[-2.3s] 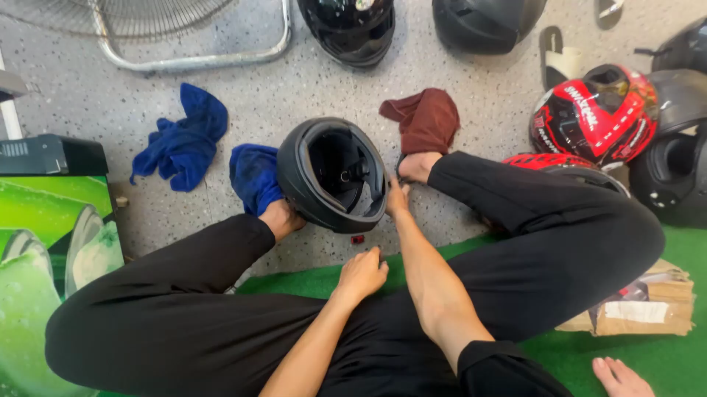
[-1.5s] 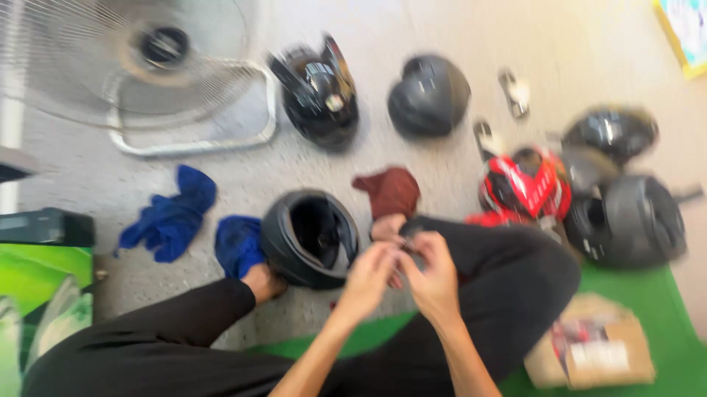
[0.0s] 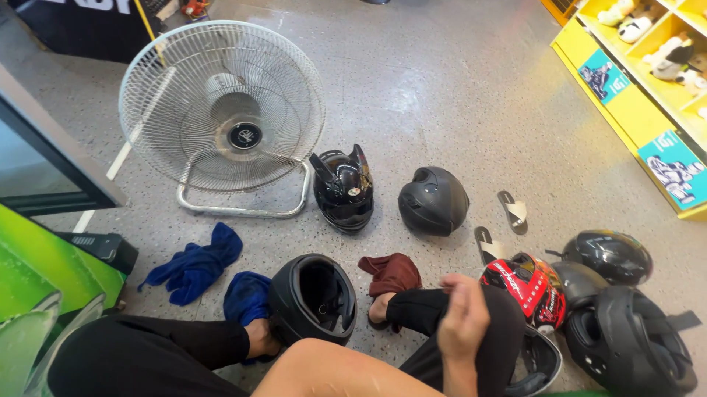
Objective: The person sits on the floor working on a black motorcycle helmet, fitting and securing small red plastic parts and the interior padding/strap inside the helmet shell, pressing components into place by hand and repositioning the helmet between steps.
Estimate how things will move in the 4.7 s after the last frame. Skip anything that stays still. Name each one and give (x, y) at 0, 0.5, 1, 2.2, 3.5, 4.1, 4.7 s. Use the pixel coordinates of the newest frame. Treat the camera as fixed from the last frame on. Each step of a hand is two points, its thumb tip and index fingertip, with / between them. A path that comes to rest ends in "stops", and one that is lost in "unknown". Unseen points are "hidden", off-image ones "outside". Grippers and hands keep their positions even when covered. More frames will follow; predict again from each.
matte black motorcycle helmet: (313, 301) (313, 301) (313, 301) (320, 307) (325, 309) (325, 307) (329, 303)
right hand: (467, 285)/(452, 282) (414, 279)/(408, 276) (413, 287)/(409, 283) (299, 317)/(295, 309) (323, 292)/(324, 297) (323, 302)/(322, 301) (374, 280)/(368, 280)

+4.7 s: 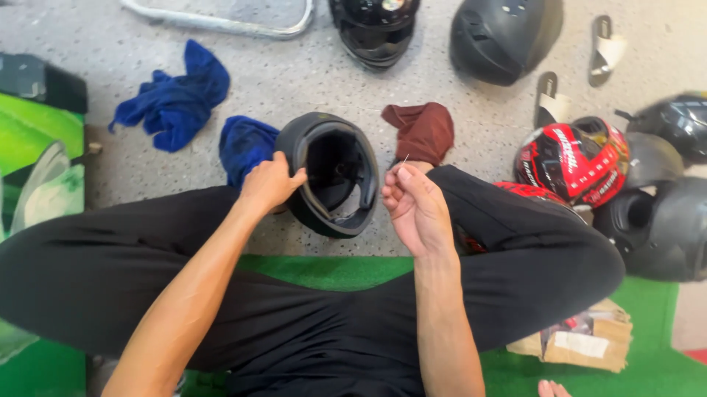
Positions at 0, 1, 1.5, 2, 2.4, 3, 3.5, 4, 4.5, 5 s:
matte black motorcycle helmet: (327, 174) (324, 171) (314, 183) (317, 183) (308, 187) (330, 174) (330, 170) (322, 169) (324, 162) (321, 152)
sewing needle with black thread: (403, 162) hidden hidden hidden outside hidden hidden hidden hidden hidden
left hand: (305, 172)/(279, 166) (296, 174)/(271, 164) (285, 190)/(257, 169) (285, 190)/(261, 175) (276, 195)/(252, 173) (303, 170)/(278, 157) (305, 169)/(282, 157) (294, 167)/(273, 133) (290, 162)/(270, 137) (275, 154)/(256, 135)
right hand: (407, 174)/(398, 172) outside outside outside outside (697, 285)/(700, 281) (373, 180)/(375, 166) (323, 183)/(324, 168) (323, 156)/(320, 147) (352, 139)/(355, 133)

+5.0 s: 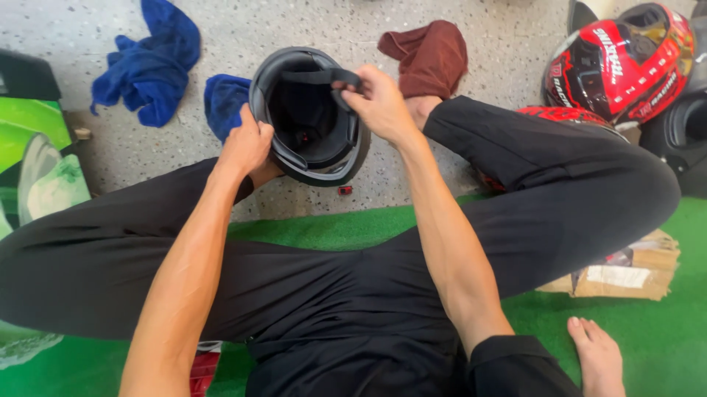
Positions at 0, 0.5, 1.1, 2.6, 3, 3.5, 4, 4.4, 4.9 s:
matte black motorcycle helmet: (309, 116) (319, 127) (327, 133) (317, 129) (322, 130) (321, 133) (320, 133) (321, 135) (314, 135)
red and black strap buckle: (304, 138) hidden hidden hidden (313, 130) (310, 129) (293, 130) (287, 130) (292, 135)
left hand: (263, 124)/(240, 103) (279, 135)/(264, 94) (296, 138)/(303, 113) (278, 139)/(276, 105) (299, 131)/(300, 125) (295, 139)/(298, 125) (302, 146)/(296, 130) (296, 143)/(284, 124) (295, 146)/(284, 131)
right hand: (343, 96)/(345, 89) (354, 92)/(353, 86) (334, 124)/(335, 103) (316, 140)/(307, 127) (314, 140)/(308, 122) (319, 134)/(314, 115) (330, 123)/(319, 108) (327, 135)/(327, 124) (326, 135)/(325, 120)

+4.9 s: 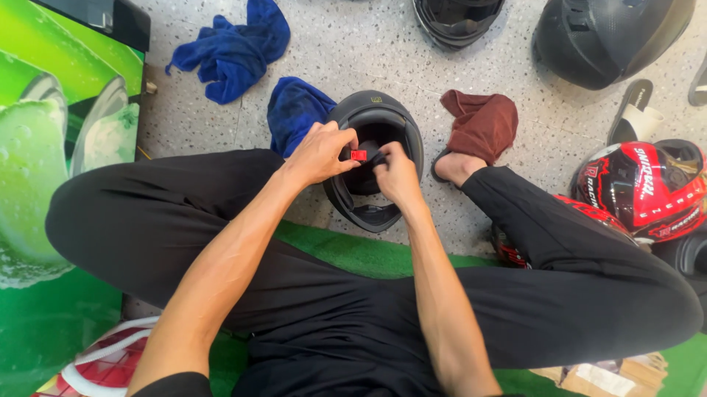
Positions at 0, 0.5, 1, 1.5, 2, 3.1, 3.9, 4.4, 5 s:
matte black motorcycle helmet: (372, 161) (378, 161) (378, 159) (379, 163) (380, 165) (389, 161) (392, 155) stops
red and black strap buckle: (358, 156) (357, 151) (358, 155) (360, 162) (361, 164) (371, 163) (383, 158) (393, 158) (395, 160)
left hand: (356, 166)/(351, 150) (356, 162)/(355, 144) (355, 166)/(358, 147) (357, 170)/(361, 152) (358, 172)/(362, 155) (364, 172)/(369, 155) (374, 160)/(368, 155) (374, 167)/(383, 149) (389, 167)/(386, 157)
right hand: (380, 164)/(383, 150) (388, 164)/(378, 172) (377, 167)/(375, 182) (378, 167)/(377, 184) (378, 167)/(377, 183) (381, 161)/(386, 150) (386, 163)/(382, 153) (400, 156)/(395, 146) (404, 157)/(398, 150)

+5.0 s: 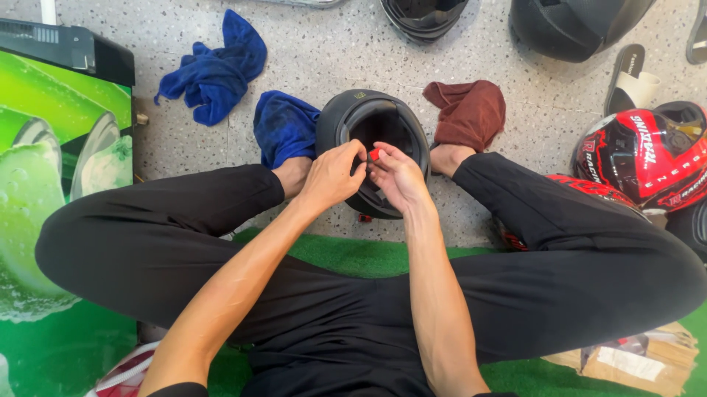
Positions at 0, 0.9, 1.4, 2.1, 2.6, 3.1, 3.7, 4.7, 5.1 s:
left hand: (365, 164)/(360, 154) (363, 163)/(356, 163) (365, 164)/(359, 162) (371, 176)/(368, 155) (364, 171)/(367, 153) (361, 172)/(359, 159) (363, 162)/(364, 147) (347, 172)/(345, 161) (339, 168)/(339, 157)
right hand: (383, 152)/(377, 144) (369, 158)/(367, 147) (370, 166)/(373, 148) (382, 160)/(381, 150) (380, 162)/(377, 152) (370, 167)/(375, 157) (365, 164)/(370, 153) outside outside

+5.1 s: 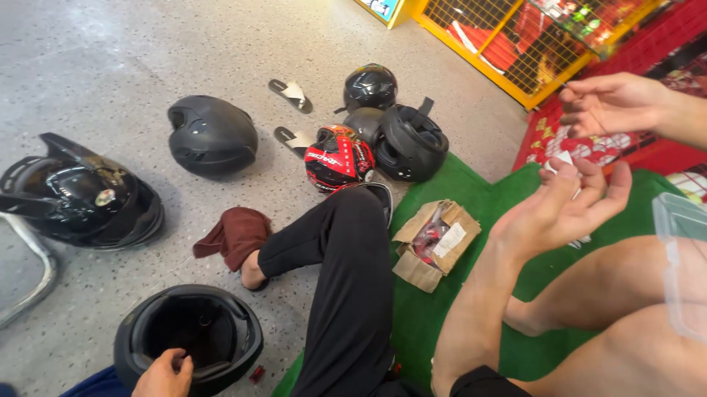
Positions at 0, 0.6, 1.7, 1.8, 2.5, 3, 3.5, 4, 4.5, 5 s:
sewing needle with black thread: hidden (508, 122) (314, 210) (292, 219) (183, 328) (228, 291) (240, 274) (221, 323) (229, 311) (202, 339)
left hand: (190, 360)/(181, 352) (199, 359)/(192, 353) (225, 306)/(216, 282) (240, 296)/(228, 266) (178, 354)/(163, 347) outside outside (176, 367)/(165, 327) (226, 330)/(240, 318) (198, 344)/(214, 345)
right hand: (574, 167)/(626, 166) (504, 120)/(513, 112) (357, 185)/(361, 182) (309, 218)/(311, 213) (199, 321)/(193, 318) (237, 284)/(229, 286) (250, 268)/(240, 274) (232, 307)/(217, 321) (236, 296)/(223, 303) (265, 265)/(263, 267)

